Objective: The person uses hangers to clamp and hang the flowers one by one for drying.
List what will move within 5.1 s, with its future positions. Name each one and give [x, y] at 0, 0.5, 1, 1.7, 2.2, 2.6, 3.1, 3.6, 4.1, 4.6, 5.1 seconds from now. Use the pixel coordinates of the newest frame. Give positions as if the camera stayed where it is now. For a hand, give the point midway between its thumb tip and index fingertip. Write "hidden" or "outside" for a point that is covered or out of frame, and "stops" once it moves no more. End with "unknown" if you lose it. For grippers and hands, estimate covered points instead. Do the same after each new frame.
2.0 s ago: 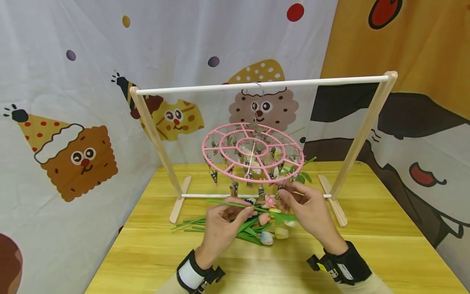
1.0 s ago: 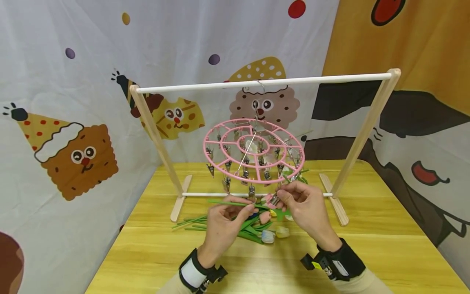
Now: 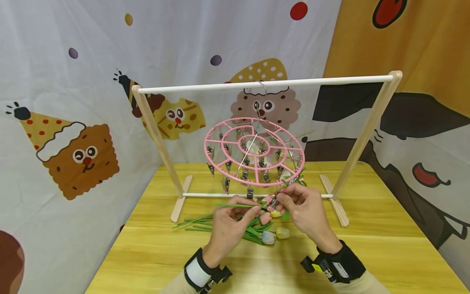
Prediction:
white tulip: [267, 207] [269, 207] [273, 203] [288, 195] [291, 190] [260, 193] stops
pale yellow tulip: [256, 229] [256, 229] [256, 229] [256, 229] [256, 229] [256, 229] [256, 229] [255, 228] [254, 226] [255, 218] [256, 217]
left hand: [261, 209] [263, 207] [260, 211] [248, 218] [233, 219] [225, 224] [223, 234] [223, 235] [227, 231] [233, 221] [240, 223]
right hand: [280, 197] [278, 195] [282, 191] [296, 185] [301, 190] [301, 202] [289, 223] [274, 229] [264, 228] [255, 221] [258, 222]

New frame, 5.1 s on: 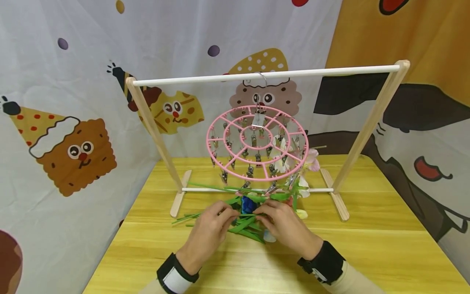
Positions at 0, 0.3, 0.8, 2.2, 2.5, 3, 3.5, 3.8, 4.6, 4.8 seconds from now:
left hand: [239, 219] [232, 215] [237, 215] [236, 212] [238, 212] [243, 210] [246, 208] [247, 206] [252, 206] [253, 206]
right hand: [258, 218] [262, 216] [265, 218] [276, 199] [278, 195] [275, 192] stops

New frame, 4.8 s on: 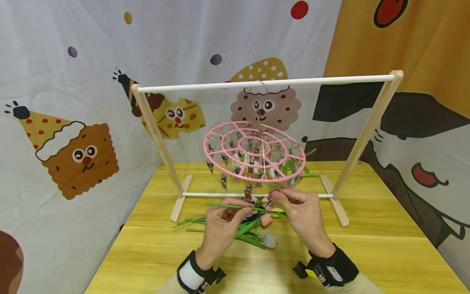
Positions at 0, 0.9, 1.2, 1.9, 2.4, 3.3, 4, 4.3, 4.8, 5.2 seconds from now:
pale yellow tulip: [262, 212] [265, 207] [263, 208] [259, 206] [262, 199] [275, 197] [257, 199] stops
light blue tulip: [245, 236] [245, 236] [245, 236] [245, 236] [245, 236] [245, 236] [245, 236] [244, 236] [249, 229] [250, 226]
left hand: [253, 209] [255, 208] [255, 207] [252, 208] [247, 214] [228, 230] [224, 236] [225, 234] [235, 230] [243, 228]
right hand: [274, 193] [273, 194] [270, 193] [271, 193] [277, 192] [295, 195] [291, 217] [285, 223] [263, 228] [251, 230]

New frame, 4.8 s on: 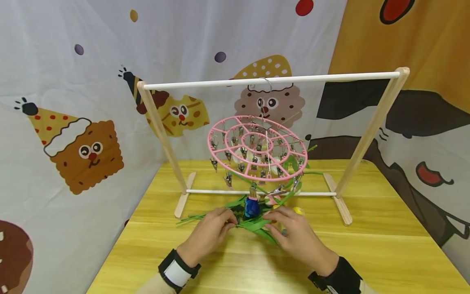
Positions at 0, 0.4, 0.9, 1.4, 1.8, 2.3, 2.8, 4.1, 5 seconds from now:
light blue tulip: [253, 226] [254, 223] [252, 219] [251, 216] [249, 215] [246, 216] [247, 215] [256, 215] [259, 210]
left hand: [238, 226] [247, 224] [236, 211] [236, 208] [235, 206] [230, 206] [230, 205] [241, 208] [246, 204]
right hand: [266, 225] [254, 227] [256, 225] [253, 222] [252, 217] [254, 205] [259, 199] [268, 191] [266, 194]

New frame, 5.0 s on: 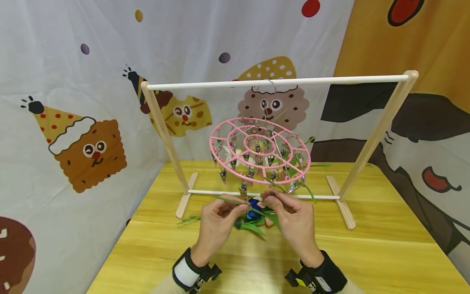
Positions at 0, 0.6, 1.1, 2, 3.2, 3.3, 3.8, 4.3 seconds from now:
light blue tulip: [262, 213] [263, 209] [263, 207] [264, 202] [283, 197] [285, 196] [295, 191] [302, 187]
left hand: [249, 206] [250, 205] [253, 205] [254, 205] [245, 217] [244, 218] [234, 217] [226, 220]
right hand: [269, 196] [270, 196] [270, 194] [273, 192] [292, 186] [294, 186] [302, 181] [309, 176]

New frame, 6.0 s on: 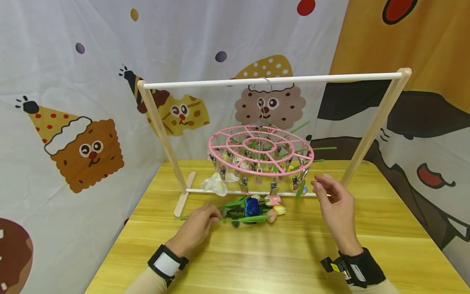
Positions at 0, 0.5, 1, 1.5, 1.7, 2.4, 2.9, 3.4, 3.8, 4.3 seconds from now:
peach pink tulip: [249, 219] [254, 217] [257, 219] [259, 213] [258, 213] [260, 211] [261, 209] [263, 206] [265, 204] [267, 203]
left hand: [222, 220] [229, 218] [241, 219] [229, 201] [234, 203] [242, 205] [244, 203] [248, 201] [251, 200] [253, 199]
right hand: [320, 181] [301, 204] [263, 224] [268, 218] [266, 218] [284, 205] [282, 190] [277, 192] [278, 189] [281, 188]

